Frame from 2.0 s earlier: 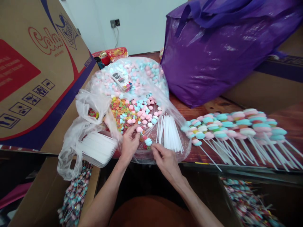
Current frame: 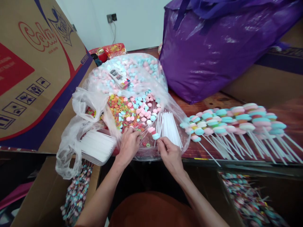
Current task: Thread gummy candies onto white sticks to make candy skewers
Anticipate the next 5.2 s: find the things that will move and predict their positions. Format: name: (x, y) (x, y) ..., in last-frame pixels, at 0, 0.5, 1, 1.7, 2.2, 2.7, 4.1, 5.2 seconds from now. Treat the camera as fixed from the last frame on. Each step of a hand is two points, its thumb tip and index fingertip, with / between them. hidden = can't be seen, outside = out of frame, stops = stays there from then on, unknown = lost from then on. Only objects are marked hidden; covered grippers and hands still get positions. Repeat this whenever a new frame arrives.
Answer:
white stick with blue candy (candy skewer): (156, 136) (154, 138) (148, 141) (149, 140) (154, 138) (152, 138) (154, 138) (156, 137)
pink marshmallow candy: (151, 130) (148, 131) (142, 135) (144, 135) (151, 133) (148, 132) (150, 132) (152, 131)
yellow-orange gummy ring: hidden (138, 131) (138, 130) (141, 131) (148, 129) (145, 129) (148, 128) (150, 127)
left hand: (139, 136)/(142, 136) (139, 133)/(137, 132) (140, 132)/(135, 129) (143, 129)/(137, 128) (146, 124)/(145, 123) (133, 118)/(135, 117) (145, 116)/(146, 115) (144, 132)/(146, 129)
right hand: (159, 140)/(157, 146) (156, 143)/(155, 148) (152, 145)/(151, 150) (153, 144)/(151, 148) (156, 142)/(155, 150) (156, 143)/(153, 148) (157, 144)/(154, 148) (158, 143)/(156, 147)

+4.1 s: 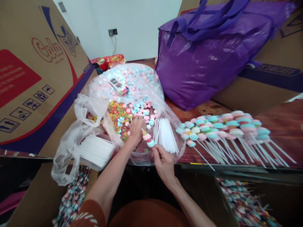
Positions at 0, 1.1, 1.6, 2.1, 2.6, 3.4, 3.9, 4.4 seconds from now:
white stick with blue candy (candy skewer): (151, 143) (153, 142) (152, 142) (147, 144) (148, 143) (149, 143) (146, 143) (214, 130)
pink marshmallow candy: hidden hidden hidden (136, 129) (138, 130) (141, 133) (140, 133) hidden
left hand: (142, 121)/(143, 121) (141, 137)/(143, 134) (142, 140)/(146, 138) (137, 131)/(137, 125) (137, 133)/(140, 127) (140, 134)/(143, 130) (139, 135)/(138, 129) (130, 134)/(130, 130)
right hand: (154, 148)/(151, 153) (155, 148)/(153, 152) (154, 148)/(152, 152) (151, 148)/(149, 153) (150, 147)/(150, 154) (151, 147)/(149, 152) (150, 147)/(149, 155) (216, 135)/(209, 139)

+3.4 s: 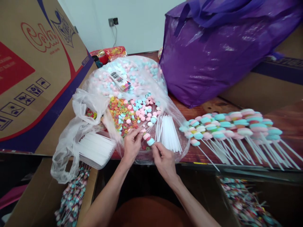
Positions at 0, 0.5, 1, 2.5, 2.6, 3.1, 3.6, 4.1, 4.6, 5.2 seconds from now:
white stick with blue candy (candy skewer): (151, 141) (148, 141) (223, 129) hidden hidden hidden hidden hidden hidden hidden
white stick: hidden hidden hidden hidden hidden hidden (159, 134) (153, 137) (148, 137) (148, 140)
pink marshmallow candy: hidden hidden hidden hidden hidden hidden (147, 123) (146, 127) (140, 127) (143, 132)
left hand: (142, 132)/(145, 128) (141, 133)/(140, 126) (131, 132)/(131, 128) (141, 118)/(144, 117) (143, 117)/(146, 114) (150, 121)/(155, 120) (150, 124)/(150, 120) (148, 130)/(147, 124) (142, 129)/(140, 125) (143, 133)/(144, 129)
right hand: (153, 146)/(151, 151) (152, 146)/(151, 154) (225, 135)/(216, 139) (172, 137)/(167, 135) unknown

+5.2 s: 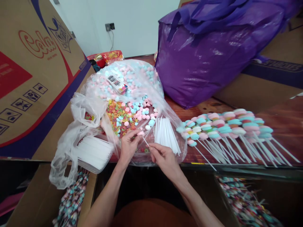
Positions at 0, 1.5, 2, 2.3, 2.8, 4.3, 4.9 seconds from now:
white stick: (146, 142) (151, 143) (150, 143) (149, 143) (148, 144) (150, 148) (155, 141)
pink marshmallow candy: (141, 134) (149, 139) (148, 139) (147, 140) (146, 141) (147, 146) (153, 138)
orange gummy ring: hidden hidden hidden (142, 131) (142, 135) (145, 143) (152, 136)
left hand: (141, 135)/(142, 131) (141, 135)/(143, 132) (139, 130)/(141, 129) (143, 132)/(143, 130) (141, 132)/(141, 130) (149, 140)/(146, 144) (139, 119)/(142, 119)
right hand: (150, 147)/(146, 150) (152, 145)/(151, 150) (152, 146)/(150, 151) (151, 146)/(149, 151) (150, 147)/(147, 150) (151, 149)/(148, 155) (156, 143)/(155, 149)

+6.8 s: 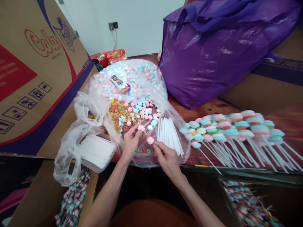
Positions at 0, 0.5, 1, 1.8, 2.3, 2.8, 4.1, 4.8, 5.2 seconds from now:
pink marshmallow candy: (141, 128) (143, 131) (150, 136) (150, 134) (148, 134) (147, 134) stops
left hand: (143, 130)/(141, 124) (142, 133)/(145, 128) (148, 137)/(152, 133) (138, 135)/(140, 133) (137, 133)/(139, 133) (136, 130)/(138, 128) (137, 129)/(140, 128) (139, 129)/(140, 127) (142, 131)/(143, 130)

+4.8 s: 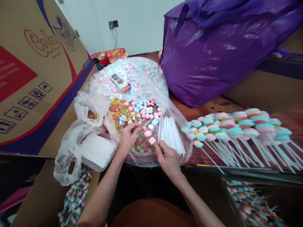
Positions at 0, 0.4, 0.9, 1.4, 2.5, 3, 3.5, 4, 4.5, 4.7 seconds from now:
left hand: (139, 128)/(141, 127) (142, 130)/(144, 129) (142, 131)/(145, 129) (141, 128)/(142, 127) (146, 133)/(145, 128) (146, 131)/(143, 128) (150, 133)/(147, 131) (132, 125)/(135, 123) (131, 125)/(135, 123) (130, 125)/(132, 122)

